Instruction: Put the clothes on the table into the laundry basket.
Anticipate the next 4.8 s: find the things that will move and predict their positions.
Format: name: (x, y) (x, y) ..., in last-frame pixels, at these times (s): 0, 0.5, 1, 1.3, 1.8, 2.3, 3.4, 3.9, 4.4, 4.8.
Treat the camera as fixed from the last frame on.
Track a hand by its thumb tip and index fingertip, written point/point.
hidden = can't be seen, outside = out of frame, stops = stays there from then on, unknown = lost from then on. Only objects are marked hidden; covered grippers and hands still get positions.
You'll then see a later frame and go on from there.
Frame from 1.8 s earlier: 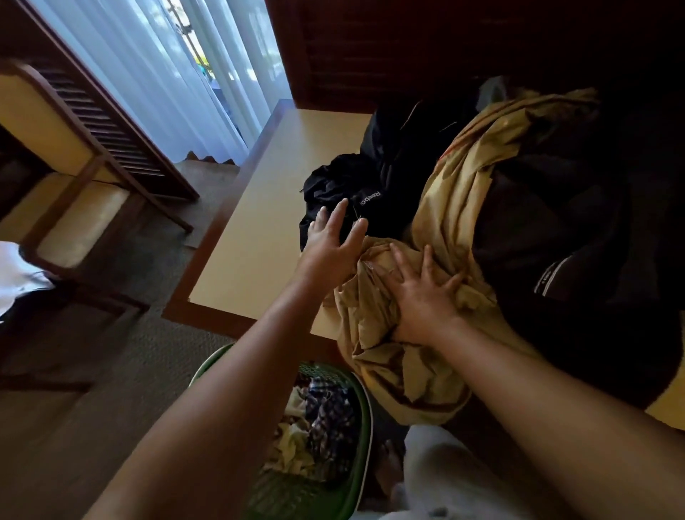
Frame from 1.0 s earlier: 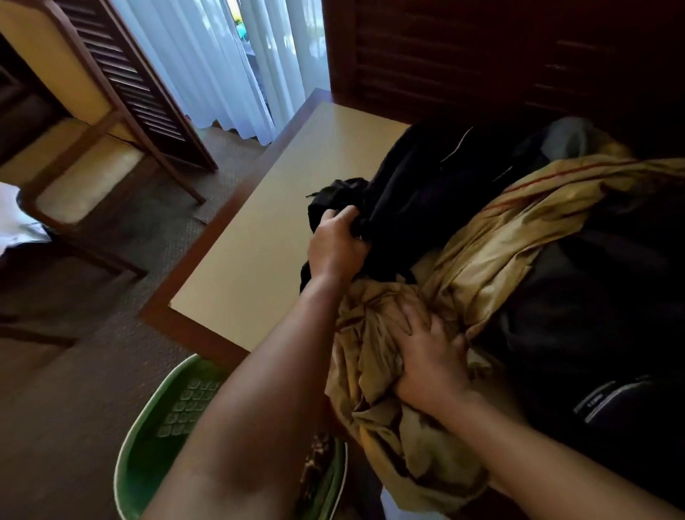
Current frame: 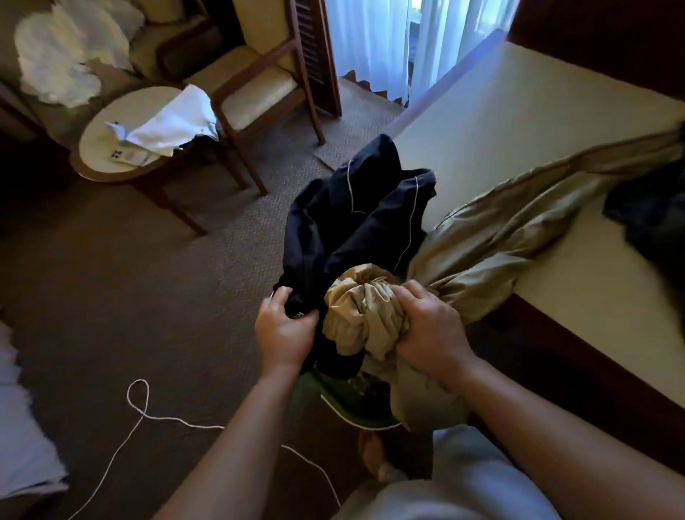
black shorts with white piping: (348, 225) (315, 389) (335, 354) (318, 320) (318, 320) (318, 320) hidden hidden hidden hidden
tan pants with red stripe: (433, 281) (393, 294) (422, 289) (424, 291) (443, 266) (461, 247) (377, 298) (371, 346) (355, 317) (355, 317)
left hand: (317, 311)/(300, 296) (292, 347)/(282, 353) (311, 323)/(294, 296) (292, 325)/(298, 298) (346, 323)/(347, 298) (441, 263)/(428, 233) (339, 306)/(346, 283) (348, 342)/(348, 315) (465, 318)/(482, 275) outside
right hand: (384, 330)/(383, 289) (323, 350)/(319, 301) (374, 348)/(378, 297) (363, 357)/(370, 305) (387, 320)/(402, 285) (464, 245)/(487, 214) (374, 303)/(366, 307) (397, 331)/(389, 316) (487, 329)/(493, 290) outside

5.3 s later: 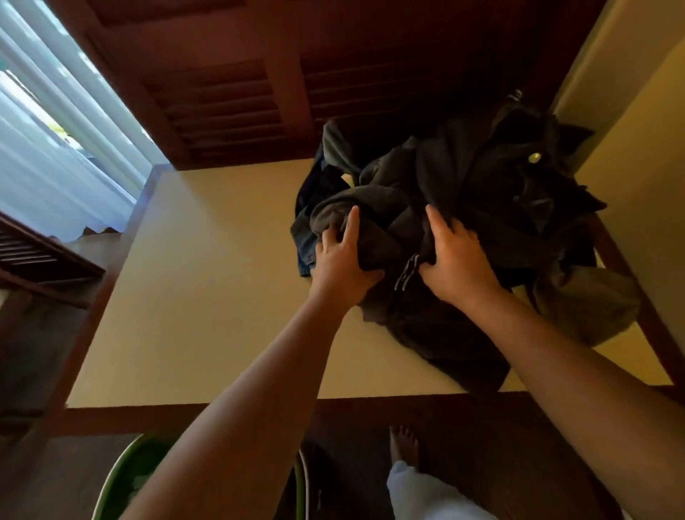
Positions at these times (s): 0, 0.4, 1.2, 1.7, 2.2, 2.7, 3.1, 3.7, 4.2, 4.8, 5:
dark gray sweatshirt: (417, 247) (403, 252) (419, 348) (422, 341) (453, 234) (442, 241) (459, 207) (453, 182) (430, 200) (325, 277) (175, 353)
left hand: (381, 275)/(352, 207) (347, 284)/(352, 239) (398, 308)/(396, 295) (368, 298)/(367, 269) (455, 83)/(439, 29) (474, 226)/(429, 146) (418, 161)/(403, 101) (461, 138)/(417, 108) (428, 172)/(405, 111) (250, 236)/(198, 181) (125, 293)/(33, 239)
right hand: (420, 264)/(434, 206) (407, 271)/(402, 247) (451, 362)/(438, 358) (455, 293)/(459, 269) (513, 141)/(500, 158) (463, 143)/(463, 118) (478, 98)/(483, 112) (432, 146)/(439, 112) (445, 113)/(454, 102) (291, 197)/(297, 170) (175, 265)/(188, 233)

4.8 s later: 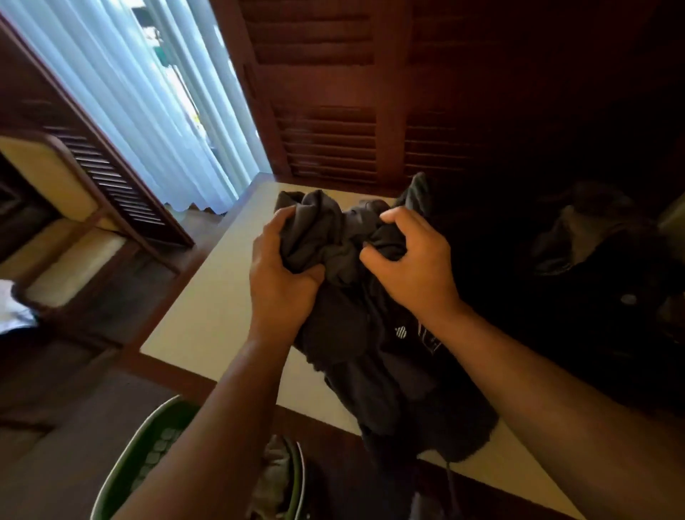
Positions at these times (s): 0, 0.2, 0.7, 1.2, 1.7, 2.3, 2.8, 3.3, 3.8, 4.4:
dark gray sweatshirt: (375, 327) (279, 335) (286, 383) (290, 388) (182, 443) (145, 499) (172, 468) (204, 495) stops
left hand: (322, 268)/(295, 214) (216, 287)/(172, 232) (243, 382)/(206, 321) (248, 367)/(214, 328) (113, 447)/(59, 418) outside (82, 505)/(15, 494) (148, 513)/(122, 495) (175, 504)/(168, 469) (177, 490)/(165, 465)
right hand: (366, 246)/(378, 225) (259, 280)/(277, 256) (284, 394)/(274, 319) (285, 376)/(276, 329) (181, 445)/(163, 412) outside/(122, 475) outside/(120, 451) (189, 508)/(165, 461) (188, 505)/(179, 459) (198, 489)/(176, 454)

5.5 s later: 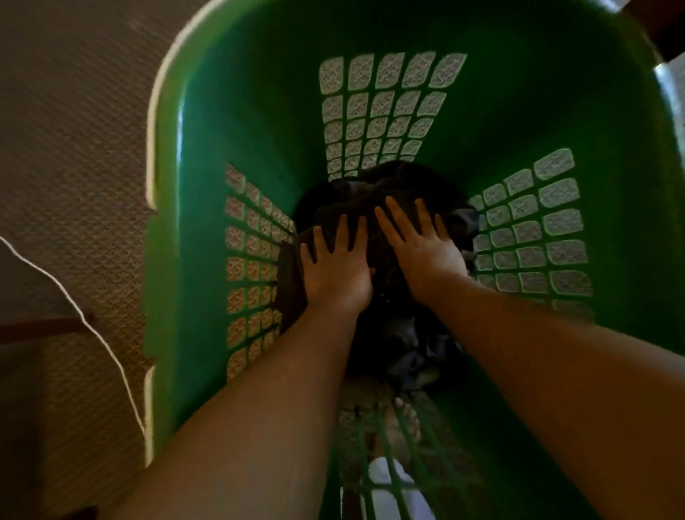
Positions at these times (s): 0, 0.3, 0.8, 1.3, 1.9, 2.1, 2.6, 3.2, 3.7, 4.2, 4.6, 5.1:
left hand: (373, 266)/(360, 215) (368, 261)/(357, 215) (354, 363)/(347, 288) (355, 332)/(353, 303) (396, 351)/(395, 252) (488, 418)/(472, 235) unknown
right hand: (401, 274)/(384, 204) (385, 271)/(376, 208) (387, 376)/(393, 297) (386, 359)/(381, 303) (415, 328)/(484, 237) (589, 465)/outside unknown

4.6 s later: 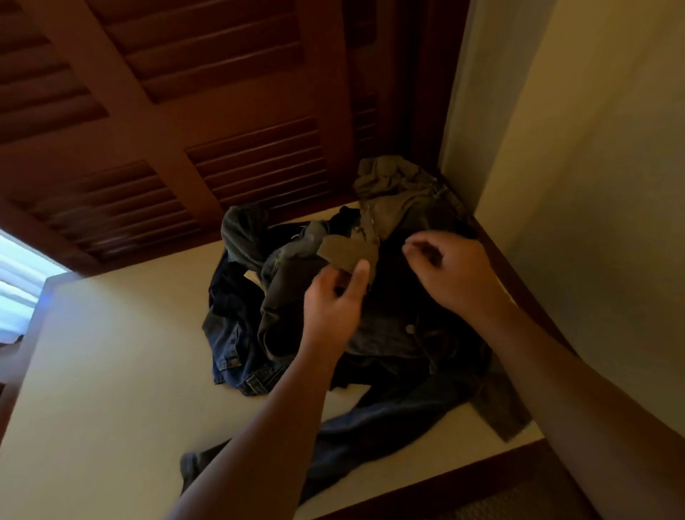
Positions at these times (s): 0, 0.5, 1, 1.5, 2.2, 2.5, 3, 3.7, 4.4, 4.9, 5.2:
charcoal denim jacket: (401, 343) (401, 343) (401, 343) (401, 343) (401, 343) (401, 343) (401, 343) (401, 343) (426, 292) (419, 321) (403, 410)
gray-brown khaki trousers: (385, 209) (389, 193) (329, 194) (349, 242) (298, 259) (333, 313) (363, 278) (404, 306) (484, 341) (461, 340) (443, 386)
left hand: (364, 263)/(364, 272) (370, 208)/(338, 177) (339, 190)/(323, 159) (354, 261)/(347, 244) (281, 295)/(246, 230) (265, 332)/(273, 297) (250, 321)/(256, 307) (356, 392)/(335, 351) (452, 325)/(361, 267) (442, 358)/(443, 353) (415, 464)/(416, 455)
right hand: (408, 246)/(406, 246) (380, 211)/(385, 205) (352, 131)/(352, 127) (374, 203)/(372, 204) (233, 222)/(237, 167) (308, 357)/(265, 260) (339, 268)/(322, 209) (412, 350)/(384, 299) (536, 364)/(515, 311) (511, 366)/(501, 320) (508, 422)/(496, 360)

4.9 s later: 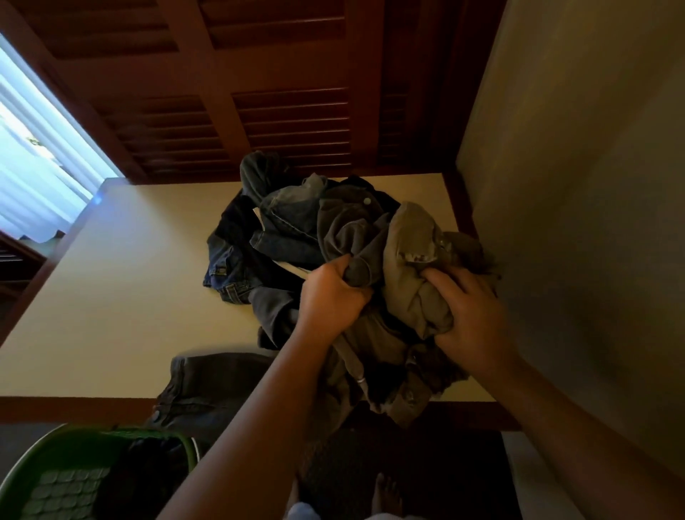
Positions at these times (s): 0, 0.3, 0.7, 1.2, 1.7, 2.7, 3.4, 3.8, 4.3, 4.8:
charcoal denim jacket: (351, 247) (306, 276) (332, 277) (315, 282) (194, 390) outside outside stops
gray-brown khaki trousers: (412, 306) (381, 343) (414, 338) (399, 347) (280, 414) outside outside outside outside outside
left hand: (368, 288)/(367, 281) (309, 340)/(309, 330) (380, 330)/(375, 233) (348, 328)/(344, 298) (195, 461)/(185, 412) outside outside outside outside/(38, 512) (110, 507)/(112, 487)
right hand: (422, 311)/(424, 269) (399, 344)/(405, 295) (422, 338)/(420, 291) (404, 361)/(407, 311) (292, 440)/(290, 387) outside outside outside outside/(78, 497) (136, 497)/(149, 460)

